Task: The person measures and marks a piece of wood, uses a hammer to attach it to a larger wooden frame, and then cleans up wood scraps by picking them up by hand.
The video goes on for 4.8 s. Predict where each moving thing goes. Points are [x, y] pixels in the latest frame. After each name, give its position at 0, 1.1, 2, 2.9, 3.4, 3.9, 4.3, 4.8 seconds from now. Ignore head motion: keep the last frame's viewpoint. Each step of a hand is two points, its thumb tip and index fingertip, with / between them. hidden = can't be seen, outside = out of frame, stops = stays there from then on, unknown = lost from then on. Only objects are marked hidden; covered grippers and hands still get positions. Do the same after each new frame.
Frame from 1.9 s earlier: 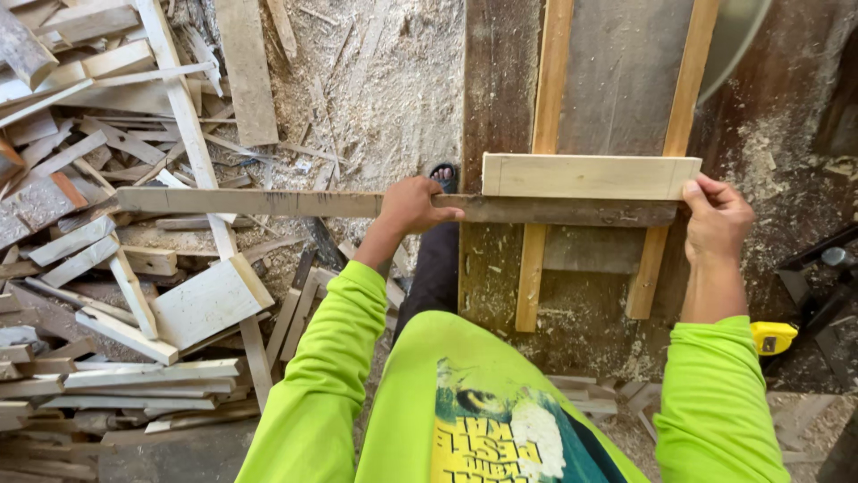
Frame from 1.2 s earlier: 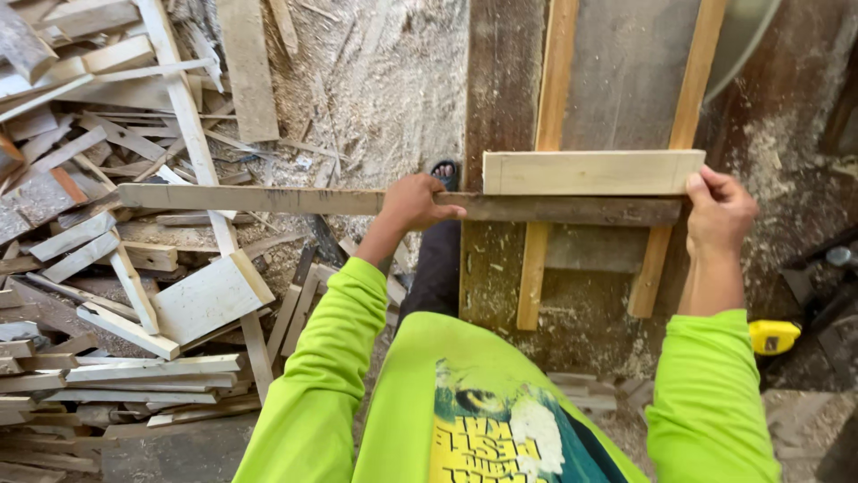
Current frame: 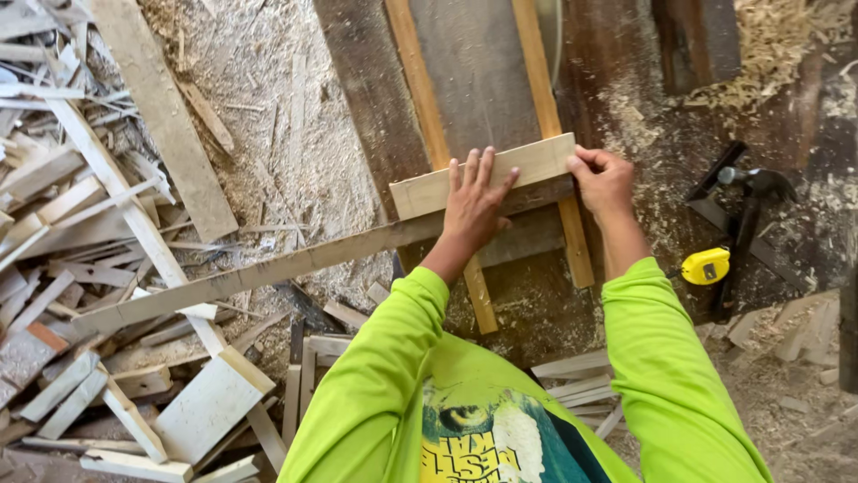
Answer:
short pale board with pencil marks: [483, 176] [476, 151] [479, 143] [483, 142] [481, 132] [478, 123] [476, 117] [474, 105]
wooden saw sled with long fence: [485, 134] [479, 111] [480, 105] [484, 105] [482, 98] [484, 89] [485, 81] [480, 63]
left hand: [507, 225]/[516, 166] [500, 194]/[509, 144] [497, 193]/[507, 141] [503, 187]/[511, 136] [501, 177]/[511, 125] [498, 168]/[510, 114] [497, 161]/[510, 106] [501, 152]/[510, 99]
right hand: [572, 158]/[578, 149] [513, 190]/[513, 155] [512, 188]/[514, 152] [515, 182]/[518, 145] [516, 172]/[517, 135] [515, 161]/[516, 124] [515, 153]/[514, 116] [514, 149]/[515, 111]

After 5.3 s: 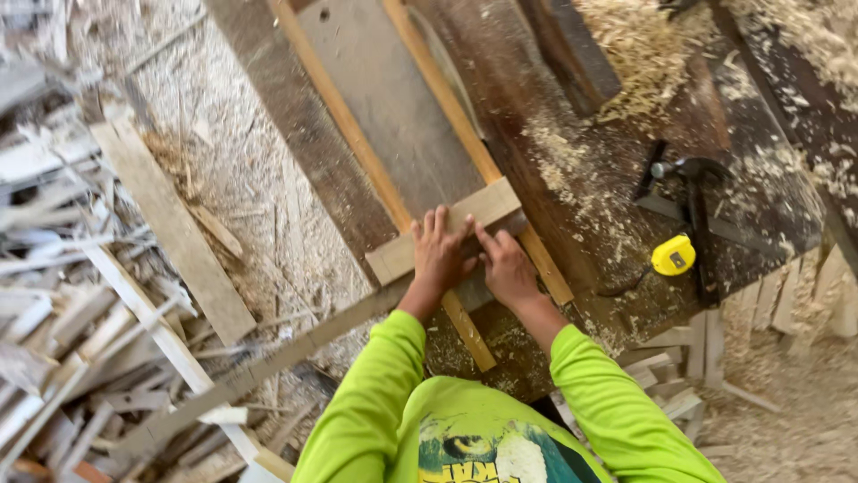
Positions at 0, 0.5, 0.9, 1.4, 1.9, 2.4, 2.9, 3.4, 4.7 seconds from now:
short pale board with pencil marks: [444, 231] [442, 229] [488, 304] [610, 215] [595, 108] [593, 127] [602, 143] [583, 150] [681, 400]
wooden saw sled with long fence: [416, 168] [438, 175] [456, 159] stops
left hand: [475, 259]/[471, 214] [450, 255]/[440, 216] [488, 332]/[496, 290] [430, 351]/[397, 321] [391, 412]/[361, 414] [392, 396]/[372, 394] [400, 366]/[384, 358] [403, 399]/[382, 392] [430, 422]/[426, 419]
right hand: [483, 252]/[477, 222] [536, 322]/[545, 291] [558, 363]/[586, 308] [611, 254]/[632, 212] [581, 141]/[610, 108] [585, 142]/[609, 120] [592, 156]/[617, 134] [573, 165]/[601, 142] [638, 412]/[666, 421]

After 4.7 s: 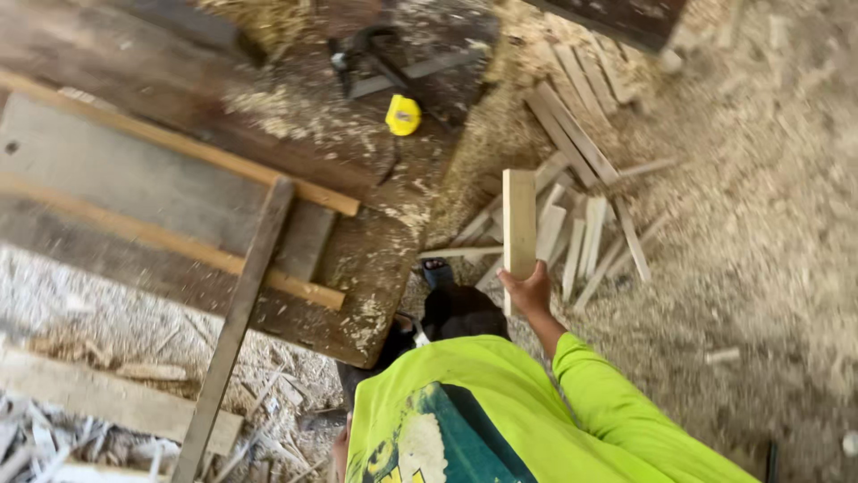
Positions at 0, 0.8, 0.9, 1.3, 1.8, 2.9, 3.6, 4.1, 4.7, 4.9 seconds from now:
short pale board with pencil marks: [519, 239] [506, 350] [498, 372] [448, 437] [399, 470] outside stops
pale board with round knot: hidden hidden outside outside outside outside outside outside [384, 475] [394, 482]
long pale board with darker end: hidden hidden [404, 471] [404, 471] [404, 471] [404, 471] [400, 464] [412, 442] stops
bunch of pale wooden boards: hidden [379, 424] [379, 424] [379, 424] [379, 424] [379, 424] [356, 377] [379, 388] [377, 399] [381, 407]
left hand: [358, 405]/[360, 404] [340, 462]/[332, 460] outside outside outside [365, 461]/[371, 474] outside [396, 467]/[402, 465] [389, 459]/[393, 461] [400, 472]/[404, 464]
right hand: [497, 271]/[526, 261] [493, 391]/[519, 391] [490, 413]/[518, 399] [453, 476]/[471, 440] outside/[403, 467] [370, 438]/[365, 426] [372, 395]/[370, 385] [392, 406]/[389, 397] [389, 412]/[389, 406] [384, 417]/[388, 412]

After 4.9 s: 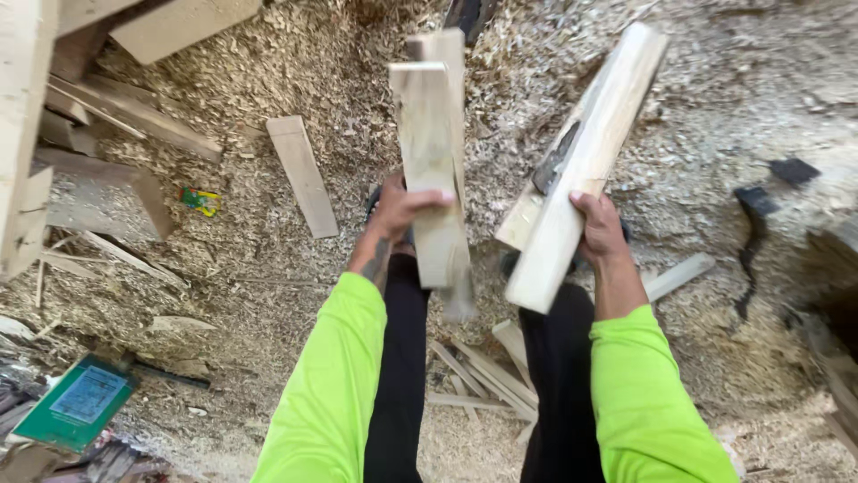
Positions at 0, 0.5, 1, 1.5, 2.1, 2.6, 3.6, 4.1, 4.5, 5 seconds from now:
pale board with round knot: [428, 174] [550, 478] outside outside outside outside outside outside outside outside
long pale board with darker end: [456, 172] [594, 446] outside outside outside outside outside outside outside outside
bunch of pale wooden boards: [586, 168] [641, 343] [610, 431] outside outside outside outside stops
left hand: [445, 197]/[436, 168] [546, 482]/[577, 421] outside outside outside outside outside outside outside unknown
right hand: [575, 193]/[567, 183] [657, 342]/[629, 334] [619, 389]/[583, 376] outside outside outside outside outside outside outside

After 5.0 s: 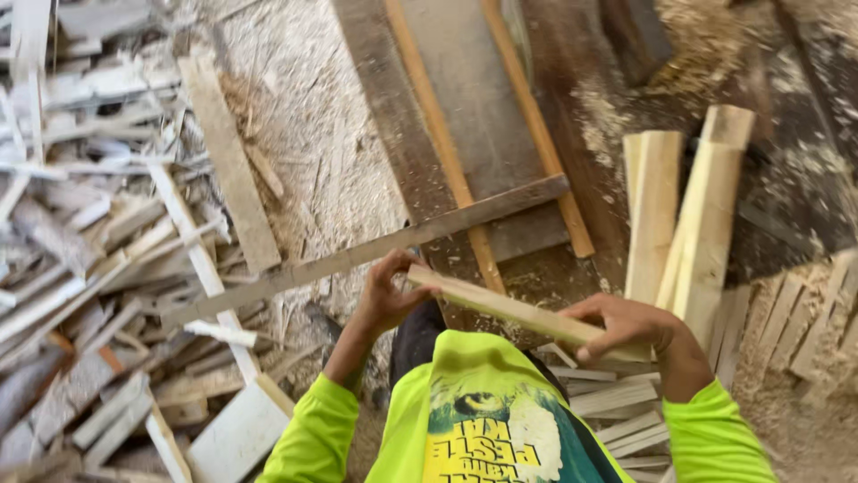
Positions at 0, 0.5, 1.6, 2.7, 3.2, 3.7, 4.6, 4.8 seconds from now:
wooden saw sled with long fence: [480, 141] [480, 141] [474, 111] [465, 84] [465, 74] [469, 62] [474, 163] [474, 163]
pale board with round knot: [523, 315] [466, 266] [487, 195] [469, 163] [465, 148] [464, 133] [491, 261] [445, 248]
left hand: [438, 279]/[423, 259] [402, 269]/[410, 276] [424, 231]/[412, 237] [467, 185]/[456, 154] [462, 167]/[454, 136] [457, 153]/[454, 125] [487, 289]/[465, 256] [469, 266]/[445, 246]
right hand: [580, 348]/[558, 316] [524, 261]/[511, 227] [496, 207]/[484, 172] [478, 172]/[466, 146] [473, 149]/[463, 128] [471, 141]/[462, 116] [522, 285]/[539, 259] [472, 337]/[482, 297]

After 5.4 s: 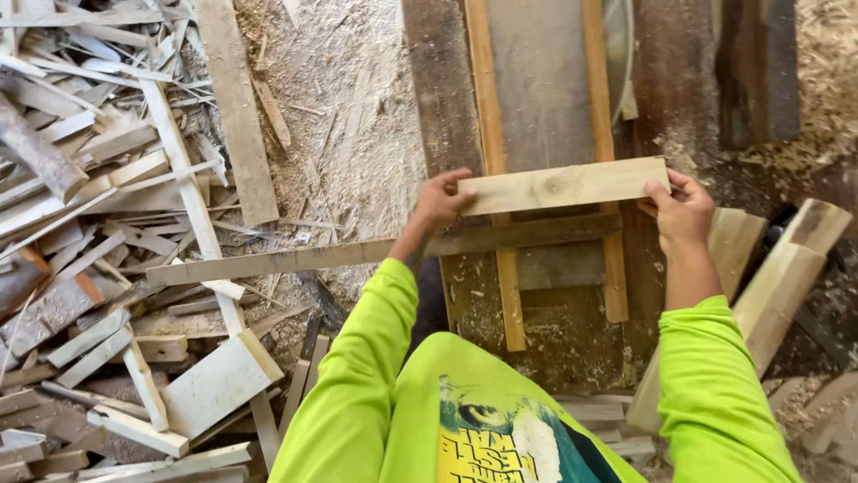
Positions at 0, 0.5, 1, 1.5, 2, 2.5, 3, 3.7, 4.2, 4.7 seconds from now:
wooden saw sled with long fence: [550, 150] [550, 150] [550, 150] [548, 131] [552, 84] [553, 62] [557, 54] [566, 112] [547, 124] [547, 124]
pale board with round knot: [562, 186] [542, 196] [547, 189] [540, 187] [538, 141] [536, 123] [536, 110] [537, 172] [496, 274] [354, 435]
long pale board with darker end: [784, 288] [784, 288] [784, 288] [784, 288] [784, 288] [784, 288] [784, 288] [784, 288] [768, 306] hidden
left hand: [475, 192]/[468, 174] [460, 203]/[456, 188] [535, 237]/[538, 180] [526, 237]/[539, 183] [522, 190]/[535, 136] [521, 170]/[535, 115] [521, 160]/[535, 104] [522, 199]/[502, 163] [470, 329]/[442, 294] [378, 460]/[359, 468]
right hand: [649, 181]/[658, 170] [637, 188]/[638, 181] [638, 181]/[640, 173] [609, 191]/[627, 174] [544, 185]/[555, 143] [543, 165]/[553, 123] [542, 155]/[553, 113] [555, 237]/[583, 193] [721, 360]/[761, 375] unknown

